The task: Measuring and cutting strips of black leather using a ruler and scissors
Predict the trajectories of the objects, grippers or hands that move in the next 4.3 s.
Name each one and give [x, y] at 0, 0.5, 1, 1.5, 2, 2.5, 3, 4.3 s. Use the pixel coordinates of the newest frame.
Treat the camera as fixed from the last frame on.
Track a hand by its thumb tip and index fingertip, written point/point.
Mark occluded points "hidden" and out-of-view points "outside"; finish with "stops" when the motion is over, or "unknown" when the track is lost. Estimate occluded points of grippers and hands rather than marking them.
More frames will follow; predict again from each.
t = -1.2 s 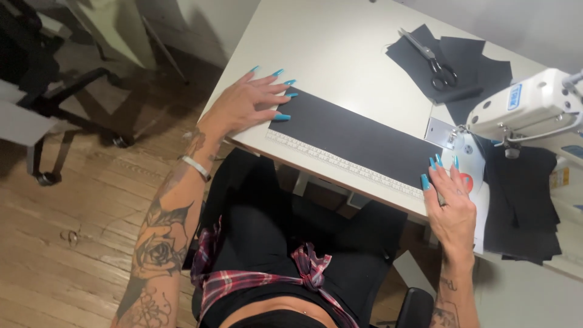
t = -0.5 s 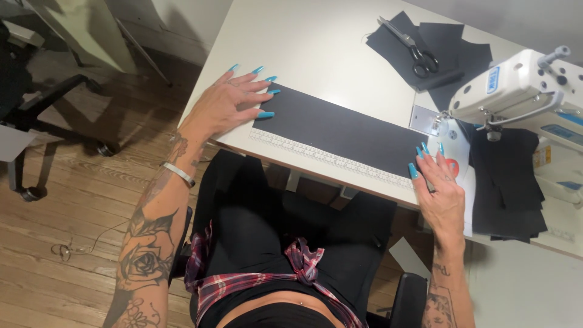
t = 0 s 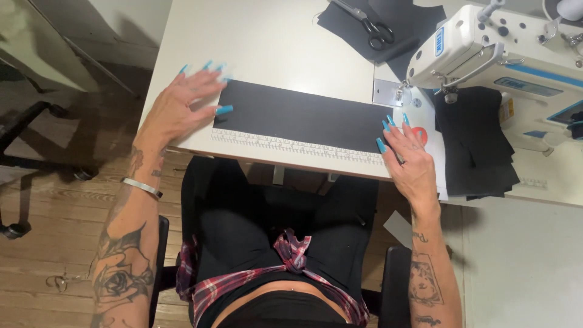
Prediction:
red tailor's chalk: [419, 136] [419, 136] [419, 136] [420, 137] [448, 137] [412, 133] [399, 142] [398, 154]
left hand: [226, 106]/[229, 83] [354, 176]/[383, 137] [364, 154]/[381, 137] [358, 152]/[386, 138] [363, 152]/[385, 139] [362, 151]/[386, 137] [355, 151]/[383, 137] [356, 152]/[385, 136]
right hand: [380, 147]/[381, 132] [383, 150]/[385, 134] [415, 145]/[437, 125] [410, 140]/[428, 129] [454, 125]/[475, 117] [414, 131]/[420, 123] [403, 137]/[407, 130] [400, 149]/[402, 141]

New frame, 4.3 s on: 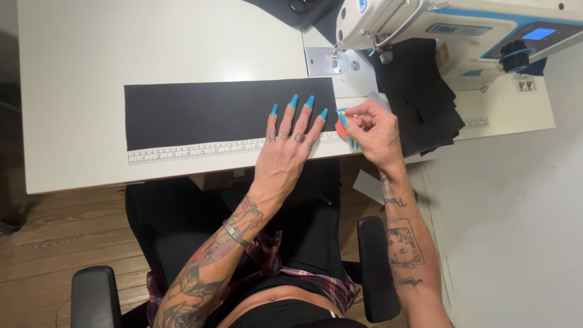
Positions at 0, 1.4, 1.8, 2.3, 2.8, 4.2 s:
long black leather strip: [230, 112] [235, 116] [232, 115] [234, 126] [229, 140] [222, 141]
black-handled scissors: [297, 4] outside outside [250, 27] [354, 213] [336, 188]
red tailor's chalk: [344, 128] hidden hidden hidden [370, 103] [370, 103]
left hand: [301, 136]/[326, 113] [317, 137]/[317, 124] [312, 138]/[317, 120] [310, 155]/[323, 128] [300, 163]/[318, 138] [309, 164]/[309, 142]
right hand: [345, 122]/[345, 113] outside [284, 11]/outside [326, 32]/[311, 28] [325, 236]/[329, 245] [314, 205]/[325, 223]

